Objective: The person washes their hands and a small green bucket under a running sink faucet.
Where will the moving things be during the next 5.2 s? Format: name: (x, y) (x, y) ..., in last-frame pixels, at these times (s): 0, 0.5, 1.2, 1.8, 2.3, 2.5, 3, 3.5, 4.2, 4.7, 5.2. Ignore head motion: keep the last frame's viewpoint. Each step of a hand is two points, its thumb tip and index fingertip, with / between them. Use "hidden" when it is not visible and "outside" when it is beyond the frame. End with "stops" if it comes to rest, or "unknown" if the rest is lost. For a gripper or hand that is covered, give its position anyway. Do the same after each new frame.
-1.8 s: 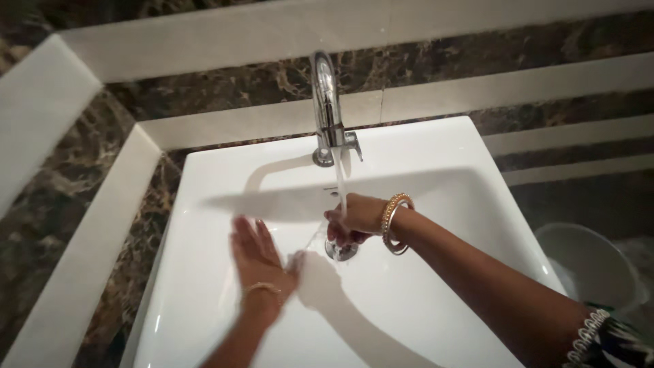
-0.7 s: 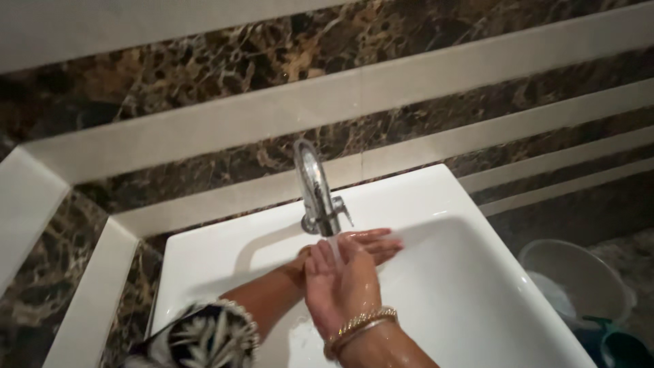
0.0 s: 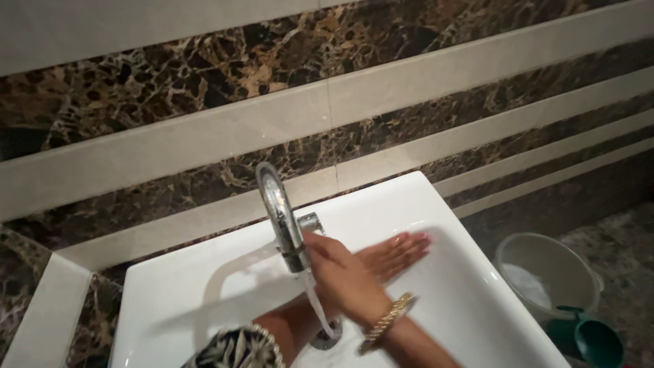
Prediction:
left hand: (351, 302)/(370, 274) (250, 367)/(261, 322) (317, 287)/(325, 295) (158, 283)/(91, 295) (297, 306)/(308, 281) (300, 312)/(312, 292) (260, 286)/(277, 253) (274, 292)/(278, 297) (235, 326)/(236, 328) outside/(170, 342) outside
right hand: (309, 253)/(299, 239) (312, 275)/(306, 277) (376, 284)/(350, 275) (281, 256)/(260, 252) (297, 236)/(264, 244) (321, 239)/(307, 238) (303, 287)/(281, 250) (371, 212)/(365, 183) (301, 264)/(302, 266) (274, 261)/(266, 265) (289, 301)/(300, 304)

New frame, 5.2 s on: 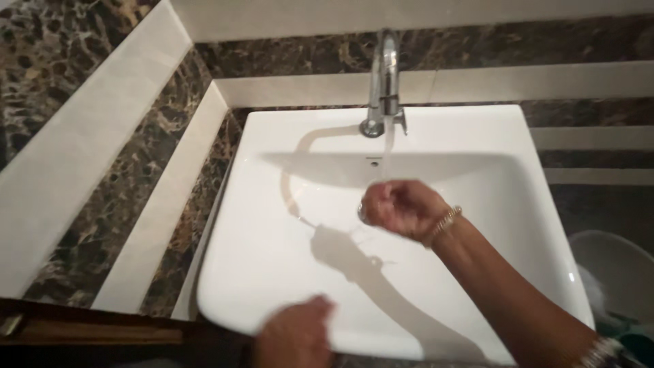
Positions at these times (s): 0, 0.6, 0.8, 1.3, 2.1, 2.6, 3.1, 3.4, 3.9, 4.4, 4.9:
chrome faucet handle: (401, 117) (401, 117) (401, 117) (403, 125) (407, 135) (416, 140) (433, 106) stops
left hand: (322, 321)/(324, 300) (338, 264)/(325, 226) (340, 219)/(314, 185) (424, 252)/(433, 235) (388, 190)/(393, 198) (397, 166)/(396, 174) (576, 169)/(569, 177) (636, 163)/(644, 183) (608, 174)/(617, 194) (465, 107)/(455, 122) (395, 112)/(397, 108)
right hand: (381, 190)/(390, 193) (384, 213)/(373, 214) (381, 215)/(373, 217) (359, 213)/(353, 218) (403, 145)/(404, 167) (425, 133)/(430, 159) (592, 211)/(585, 201) (558, 214)/(552, 197) (579, 246)/(610, 212) (555, 295)/(609, 250) (588, 334)/outside

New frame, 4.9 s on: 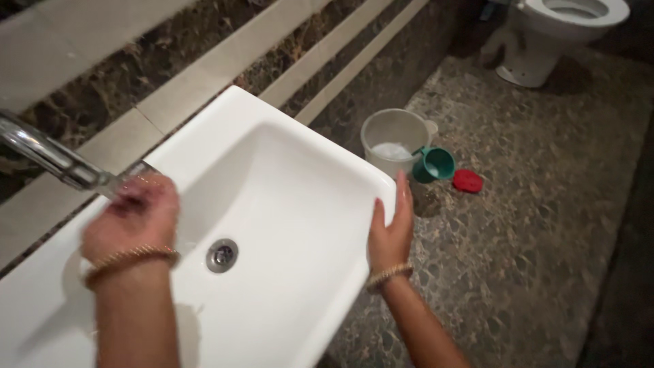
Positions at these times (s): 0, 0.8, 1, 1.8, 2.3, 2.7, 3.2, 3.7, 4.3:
left hand: (119, 194)/(114, 190) (328, 181)/(348, 181) (234, 178)/(241, 175) (272, 193)/(279, 198) (242, 166)/(245, 168) (188, 144)/(177, 149) (221, 238)/(212, 246) (286, 322)/(307, 331) (198, 184)/(218, 176)
right hand: (379, 200)/(402, 172) (367, 209)/(402, 189) (374, 195)/(406, 164) (346, 261)/(358, 229) (363, 236)/(360, 232) (323, 324)/(314, 326) (329, 320)/(324, 309) (319, 280)/(356, 259) (360, 179)/(421, 137)

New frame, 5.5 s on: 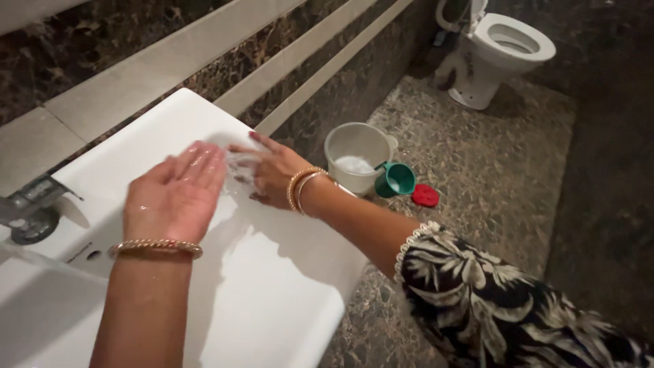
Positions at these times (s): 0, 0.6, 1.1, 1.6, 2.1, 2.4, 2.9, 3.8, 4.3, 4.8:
chrome faucet handle: (49, 190) (49, 190) (96, 214) (120, 227) (98, 188) stops
left hand: (167, 166)/(194, 150) (108, 239)/(112, 233) outside (174, 278)/(181, 267) (125, 237)/(134, 247) (193, 181)/(196, 189) (220, 111)/(214, 111) (229, 117)/(193, 111) (272, 138)/(250, 117) (314, 185)/(297, 167)
right hand: (254, 199)/(235, 170) (195, 207)/(187, 198) (60, 221)/(6, 240) (135, 217)/(171, 240) (169, 171)/(156, 194) (272, 120)/(253, 128) (225, 149)/(204, 142) (257, 57)/(221, 88) (282, 83)/(256, 94) (316, 115)/(281, 113)

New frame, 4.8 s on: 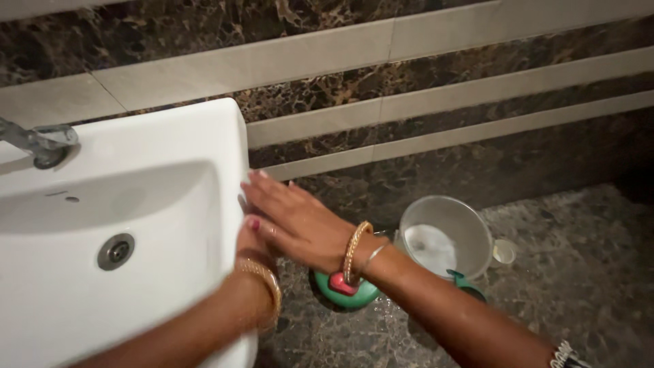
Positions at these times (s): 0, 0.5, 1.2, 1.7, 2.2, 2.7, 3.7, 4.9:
chrome faucet handle: (61, 136) (61, 136) (61, 136) (61, 136) (15, 170) (76, 161) stops
left hand: (268, 265)/(278, 228) (265, 334)/(276, 290) (142, 354)/(145, 343) (42, 289)/(40, 293) (7, 226)/(14, 232) (11, 245)/(15, 251) (22, 241)/(28, 248) (189, 139)/(197, 132)
right hand: (254, 223)/(243, 184) (174, 308)/(177, 250) (99, 325)/(100, 286) (67, 207)/(72, 168) outside (108, 210)/(85, 222) (79, 206)/(62, 224) (223, 164)/(248, 119)

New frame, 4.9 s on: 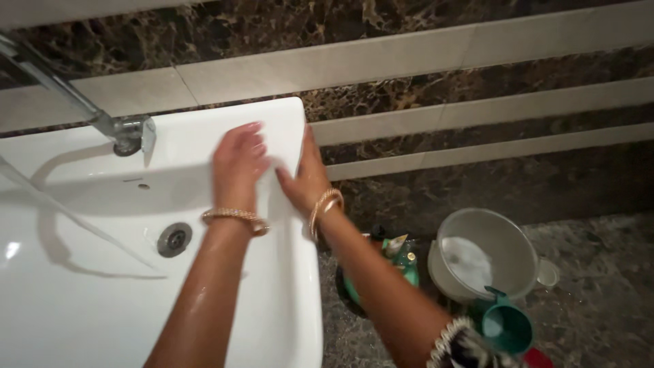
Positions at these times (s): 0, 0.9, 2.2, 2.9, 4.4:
chrome faucet handle: (142, 130) hidden (141, 170) (149, 159) (70, 134)
left hand: (247, 143)/(255, 136) (101, 158)/(111, 150) (110, 232)/(111, 239) (135, 241)/(141, 242) (142, 202)/(146, 212)
right hand: (277, 171)/(307, 125) (162, 219)/(153, 221) (140, 175)/(167, 191) (114, 211)/(102, 221) (89, 199)/(73, 152)

